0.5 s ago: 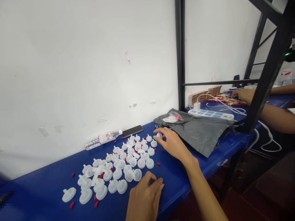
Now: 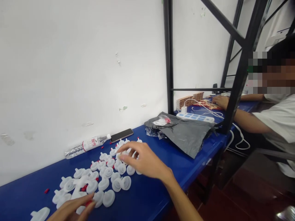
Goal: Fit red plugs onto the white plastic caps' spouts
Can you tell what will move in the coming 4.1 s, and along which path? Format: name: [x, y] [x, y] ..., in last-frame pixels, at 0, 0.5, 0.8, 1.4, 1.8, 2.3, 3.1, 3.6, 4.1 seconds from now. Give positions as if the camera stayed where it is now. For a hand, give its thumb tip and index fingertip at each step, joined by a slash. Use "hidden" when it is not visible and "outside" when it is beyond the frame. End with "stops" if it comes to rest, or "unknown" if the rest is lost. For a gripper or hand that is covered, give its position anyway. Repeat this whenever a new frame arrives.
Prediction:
white plastic spout cap: [121, 155] [81, 206] [74, 212] outside outside outside stops
white plastic spout cap: hidden hidden [96, 211] [96, 211] [96, 211] [94, 210] outside outside outside
small red plug: hidden hidden [77, 213] outside outside outside stops
right hand: [124, 153]/[121, 151] [77, 211]/[80, 203] [80, 205]/[81, 200] [95, 180]/[96, 185] [95, 203]/[98, 199] [98, 200]/[101, 202] outside outside outside

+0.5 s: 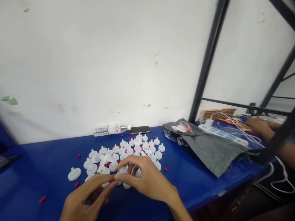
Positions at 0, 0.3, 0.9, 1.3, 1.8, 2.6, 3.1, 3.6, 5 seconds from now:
white plastic spout cap: [121, 175] [115, 178] [68, 197] [67, 211] stops
white plastic spout cap: hidden [125, 185] [125, 185] [125, 185] [123, 184] [102, 214] [104, 209] [106, 206] [47, 202]
small red plug: hidden [110, 180] [52, 201] [64, 202] stops
right hand: [115, 178]/[114, 173] [116, 174]/[115, 171] [129, 159]/[127, 164] [121, 178]/[122, 176] [124, 177]/[126, 180] [102, 205]/[95, 183] [102, 204]/[97, 180] [99, 206]/[98, 181] [140, 166]/[138, 164]

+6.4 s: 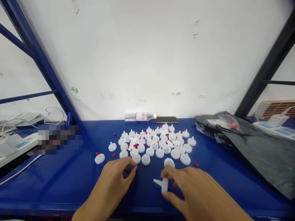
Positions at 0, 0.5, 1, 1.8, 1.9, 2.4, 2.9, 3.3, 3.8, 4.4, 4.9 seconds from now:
white plastic spout cap: [163, 184] [151, 185] [148, 180] [123, 172] [122, 170] hidden hidden hidden hidden hidden hidden
white plastic spout cap: [169, 163] [169, 163] [169, 163] [169, 163] [169, 163] [164, 166] [163, 167] [161, 171] [147, 180] [142, 183] [131, 166]
small red plug: [136, 166] [140, 173] [132, 169] [121, 165] [120, 164] hidden hidden hidden hidden hidden hidden
small red plug: [130, 161] [130, 161] [130, 161] [130, 161] [130, 161] hidden hidden hidden [134, 164] [137, 166] [126, 159]
left hand: [134, 166]/[138, 167] [145, 169]/[145, 169] [146, 167]/[144, 168] [126, 164]/[125, 169] [124, 163]/[122, 168] [129, 163]/[136, 163] [126, 158]/[130, 159] [128, 162]/[131, 164] [140, 165]/[139, 165] [138, 165]/[139, 165] [128, 159]/[127, 156]
right hand: [170, 191]/[162, 182] [154, 193]/[153, 184] [150, 187]/[150, 177] [172, 166]/[165, 155] [168, 169]/[161, 157] [167, 167]/[162, 164] [164, 166]/[159, 166] [165, 168]/[157, 169] [156, 174]/[146, 180] [153, 177]/[142, 182] [146, 176]/[138, 169]

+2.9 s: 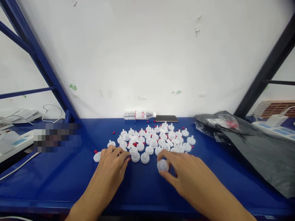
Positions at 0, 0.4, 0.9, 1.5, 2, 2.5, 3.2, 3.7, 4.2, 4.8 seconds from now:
white plastic spout cap: [103, 168] [103, 168] [103, 168] [103, 168] [103, 168] [103, 168] [103, 168] [91, 170] [85, 163] [85, 163]
white plastic spout cap: [97, 157] [97, 157] [97, 157] [97, 157] [97, 157] [97, 157] [97, 157] [93, 159] [85, 153] [85, 153]
white plastic spout cap: hidden hidden hidden hidden hidden [112, 160] [112, 160] [102, 158] [94, 153] [94, 153]
white plastic spout cap: [163, 166] [160, 169] [144, 179] [138, 182] [126, 165] [85, 156] hidden hidden hidden [77, 154]
small red plug: [101, 162] [101, 162] [101, 162] [101, 162] [101, 162] [101, 162] [101, 162] [89, 163] hidden hidden
small red plug: hidden hidden hidden hidden hidden [110, 154] [110, 154] [99, 154] [91, 149] [91, 149]
small red plug: hidden hidden [134, 162] [137, 164] [126, 157] hidden hidden hidden hidden [74, 149]
small red plug: hidden hidden hidden hidden hidden hidden hidden [113, 154] [113, 154] [120, 151]
left hand: [125, 156]/[129, 157] [128, 160]/[131, 162] [139, 163]/[138, 163] [138, 163]/[138, 163] [127, 158]/[127, 154] [88, 147]/[86, 151] [114, 153]/[113, 146] [100, 160]/[102, 158] [98, 153]/[96, 149] [113, 152]/[113, 152]
right hand: [164, 165]/[159, 164] [165, 166]/[156, 167] [155, 172]/[146, 178] [152, 176]/[142, 180] [145, 175]/[138, 167] [155, 161]/[147, 161] [154, 158]/[146, 156] [153, 159]/[145, 158] [165, 152]/[160, 148] [148, 160]/[145, 151]

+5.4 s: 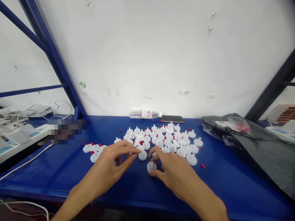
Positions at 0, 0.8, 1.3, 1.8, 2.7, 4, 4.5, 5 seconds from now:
white plastic spout cap: [152, 167] [155, 170] [122, 150] [112, 153] stops
white plastic spout cap: [191, 160] [191, 160] [191, 160] [191, 160] [156, 174] [156, 170] [154, 168] [136, 161]
small red plug: [203, 166] [203, 166] [203, 166] [203, 166] [203, 166] [158, 161] [147, 157] [139, 154]
left hand: [137, 154]/[141, 155] [154, 166]/[163, 167] [124, 145]/[124, 146] [114, 148]/[113, 152] [166, 181]/[165, 169] [164, 177]/[160, 152] [163, 173]/[160, 154] [140, 163]/[143, 154]
right hand: [153, 170]/[148, 157] [155, 173]/[148, 144] [179, 159]/[174, 151] [199, 158]/[196, 154] [197, 157]/[196, 159] [157, 161]/[156, 164] [156, 159]/[156, 146] [188, 145]/[185, 142]

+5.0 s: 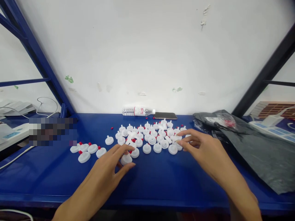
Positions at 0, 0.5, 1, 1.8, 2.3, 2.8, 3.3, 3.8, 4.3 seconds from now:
white plastic spout cap: [126, 159] [109, 160] [107, 160] [102, 161] stops
white plastic spout cap: [173, 149] [176, 151] [170, 162] [170, 162] [156, 165] [154, 167] [152, 171] [152, 172] [107, 163]
white plastic spout cap: hidden hidden hidden hidden hidden hidden [185, 144] [182, 144] [179, 145]
small red plug: [130, 152] [108, 155] [105, 155] [100, 156] stops
small red plug: hidden hidden [174, 150] [173, 156] [166, 159] [159, 161] [152, 165] [151, 169] [132, 163]
left hand: [131, 161]/[134, 152] [110, 161]/[112, 156] [121, 161]/[121, 153] [165, 193]/[178, 170] [153, 175]/[167, 168] [153, 175]/[169, 168] [147, 166]/[155, 160] [150, 167]/[157, 164] [105, 156]/[106, 161]
right hand: [179, 141]/[176, 138] [176, 148]/[175, 150] [175, 144]/[173, 148] [170, 151]/[170, 155] [165, 154]/[165, 158] [156, 163]/[155, 168] [151, 168]/[149, 169] [176, 147]/[173, 145] [180, 142]/[178, 143]

